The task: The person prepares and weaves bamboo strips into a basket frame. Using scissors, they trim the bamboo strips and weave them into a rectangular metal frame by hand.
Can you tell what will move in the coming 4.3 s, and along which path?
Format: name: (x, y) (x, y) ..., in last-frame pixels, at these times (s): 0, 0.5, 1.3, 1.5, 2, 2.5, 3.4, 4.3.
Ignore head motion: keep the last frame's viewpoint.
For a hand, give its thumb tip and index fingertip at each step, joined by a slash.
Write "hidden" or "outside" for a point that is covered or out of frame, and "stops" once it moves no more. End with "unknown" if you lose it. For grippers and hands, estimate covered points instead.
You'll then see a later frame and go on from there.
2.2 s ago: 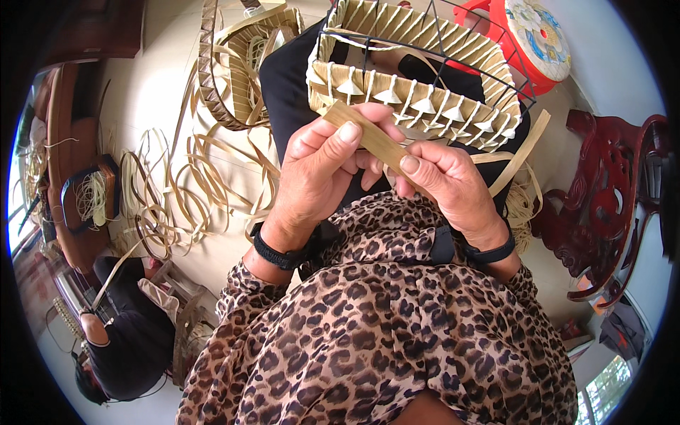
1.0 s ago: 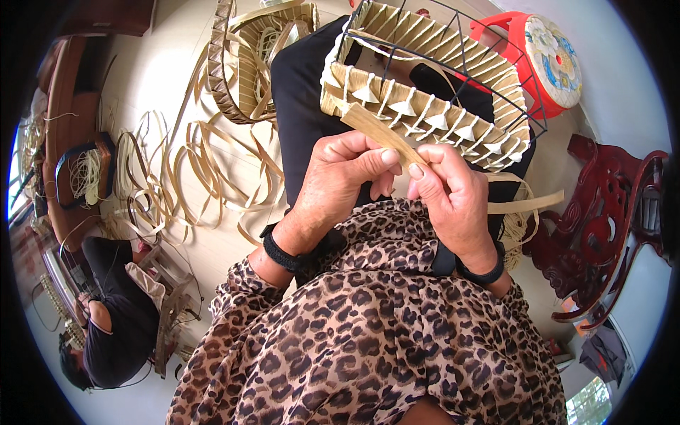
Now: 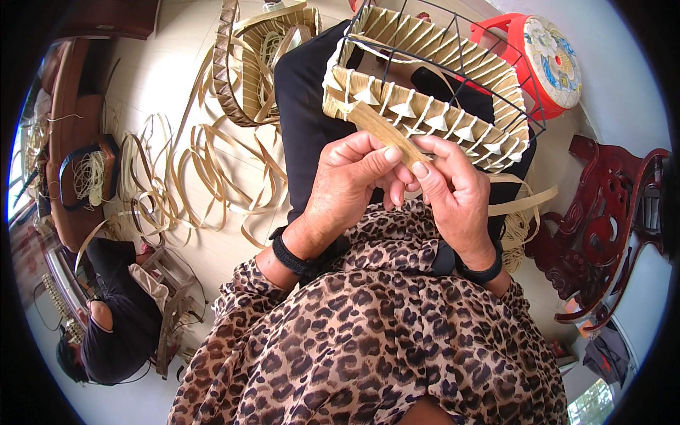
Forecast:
long flat bamboo strip: (389, 134) (390, 137) (406, 202) (404, 202) (394, 187) (353, 152) (399, 120) (422, 148)
long flat bamboo strip: (389, 134) (390, 137) (406, 202) (404, 202) (394, 187) (331, 154) (352, 138) (364, 151)
left hand: (400, 138)/(408, 150) (388, 132)/(398, 143) (360, 232)/(379, 215) (358, 226)/(370, 219) (342, 215)/(346, 213) (386, 183)/(396, 169) (380, 149)/(384, 152) (261, 102)/(267, 103)
right hand: (429, 155)/(425, 138) (425, 155)/(434, 156) (444, 177)/(445, 164) (444, 177)/(447, 162) (452, 165)/(455, 150) (402, 184)/(405, 174) (436, 139)/(432, 144) (514, 179)/(514, 174)

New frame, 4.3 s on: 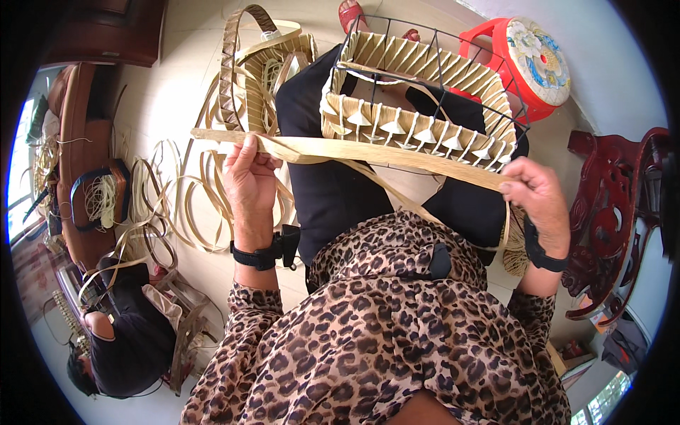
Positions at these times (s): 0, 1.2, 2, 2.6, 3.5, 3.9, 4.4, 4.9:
long flat bamboo strip: (409, 159) (401, 190) (426, 191) (454, 197) (345, 140) (487, 122) (458, 123) (428, 143)
long flat bamboo strip: (356, 168) (383, 203) (304, 155) (310, 155) (310, 197) (181, 29) (184, 60) (279, 72)
left hand: (256, 129)/(262, 129) (199, 143)/(199, 141) (174, 156)/(182, 157) (176, 158)/(177, 154) (292, 116)/(306, 107) unknown
right hand: (508, 180)/(508, 175) (489, 204)/(486, 196) (528, 206)/(531, 200) (580, 219)/(583, 213) (381, 155)/(380, 158) (487, 136)/(474, 140) (466, 148)/(456, 152) (441, 162)/(438, 167)

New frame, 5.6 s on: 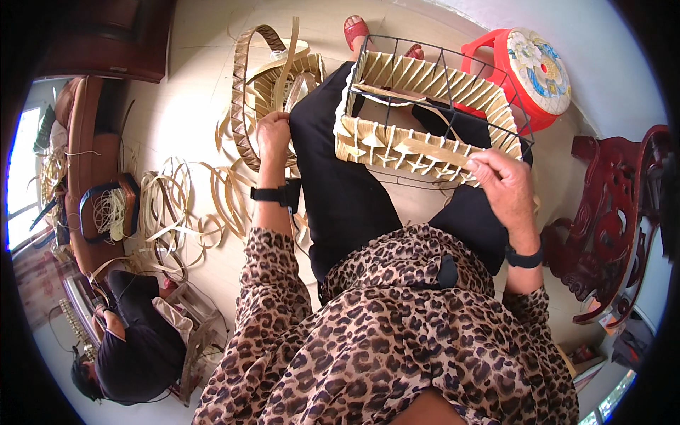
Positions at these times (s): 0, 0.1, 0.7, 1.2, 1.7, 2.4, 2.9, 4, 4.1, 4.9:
long flat bamboo strip: (444, 156) (459, 147) (428, 90) (386, 153) (392, 132) (397, 134) (396, 133) (398, 139) (392, 146) (393, 157)
long flat bamboo strip: (286, 72) (287, 74) (288, 95) stops
left hand: (287, 112)/(295, 105) (291, 110)/(294, 102) (365, 94)/(363, 81) (363, 131)/(366, 113) (363, 108)/(371, 106) (363, 110)/(369, 103) (372, 117)/(371, 111) (377, 134)/(374, 129) (395, 146)/(396, 141) (379, 133)/(387, 143)
right hand: (477, 154)/(480, 153) (497, 143)/(498, 142) (478, 72)/(482, 68) (425, 163)/(435, 160) (428, 142)/(438, 142) (428, 137)/(437, 136) (429, 135)/(437, 135) (438, 142)/(435, 153) (432, 151)/(429, 162) (429, 168)/(431, 176)

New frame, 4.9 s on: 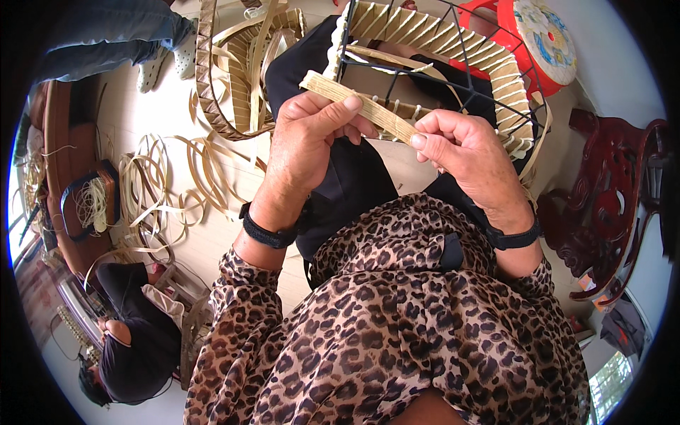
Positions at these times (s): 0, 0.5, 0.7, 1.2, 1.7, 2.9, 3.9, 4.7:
long flat bamboo strip: (380, 117) (366, 119) (351, 126) (378, 143) (401, 144) (402, 131) (359, 71) (363, 70)
left hand: (364, 90)/(374, 100) (312, 82)/(326, 95) (266, 94)/(282, 103) (246, 116)/(255, 121) (255, 115)/(264, 124) (373, 114)/(379, 123) (342, 54)/(336, 38) (353, 59)/(354, 50)
right hand: (423, 130)/(425, 139) (433, 148)/(439, 149) (447, 158)/(453, 155) (511, 176)/(513, 180) (545, 176)/(549, 185) (463, 107)/(467, 83) (397, 64)/(397, 59) (392, 61)/(394, 53)

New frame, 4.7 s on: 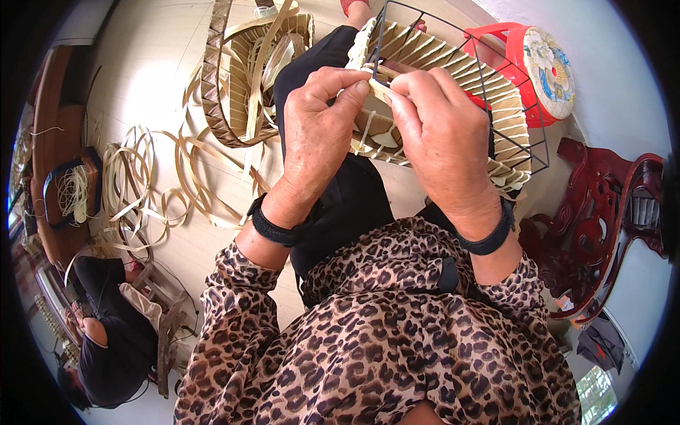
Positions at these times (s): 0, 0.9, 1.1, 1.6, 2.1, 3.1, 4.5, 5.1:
long flat bamboo strip: (381, 91) (398, 104) (397, 105) (394, 96) (398, 93) (392, 85) (408, 90) (407, 84)
left hand: (372, 79)/(372, 70) (389, 72)/(394, 81) (386, 69)/(392, 76) (383, 68)/(392, 73) (382, 70)/(394, 73) (388, 69)/(381, 60) (393, 75)/(394, 81) (390, 67)/(393, 76)
right hand: (411, 87)/(415, 81) (406, 103)/(421, 92) (404, 104)/(420, 96) (414, 92)/(424, 94) (408, 90)/(414, 74) (404, 86)/(411, 83) (439, 71)/(442, 73) (433, 71)/(446, 78)

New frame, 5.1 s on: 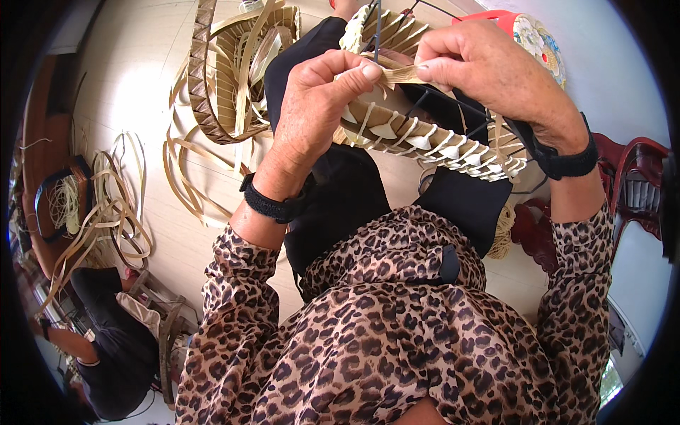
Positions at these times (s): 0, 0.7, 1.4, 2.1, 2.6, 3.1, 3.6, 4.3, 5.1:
rectangular wire-frame woven basket: (431, 93) (435, 88) (435, 88) (435, 88) (435, 88) (435, 88) (437, 74) (441, 73) (434, 87)
long flat bamboo strip: (399, 75) (402, 130) (386, 118) (378, 121) (426, 67) (417, 89) (387, 83) (395, 83) (405, 73)
left hand: (382, 59)/(385, 67) (400, 109)/(404, 113) (397, 121)/(400, 125) (389, 123)/(392, 130) (330, 60)/(331, 58) (383, 75)/(385, 63) (356, 54)/(354, 38) (376, 56)/(374, 53) (379, 54)/(388, 58)
right hand: (427, 63)/(439, 69) (436, 137)/(428, 147) (418, 126)/(412, 140) (408, 130)/(402, 141) (480, 65)/(480, 74) (466, 98)/(468, 109) (425, 86)/(430, 90) (431, 84)/(438, 88) (435, 59)/(454, 65)

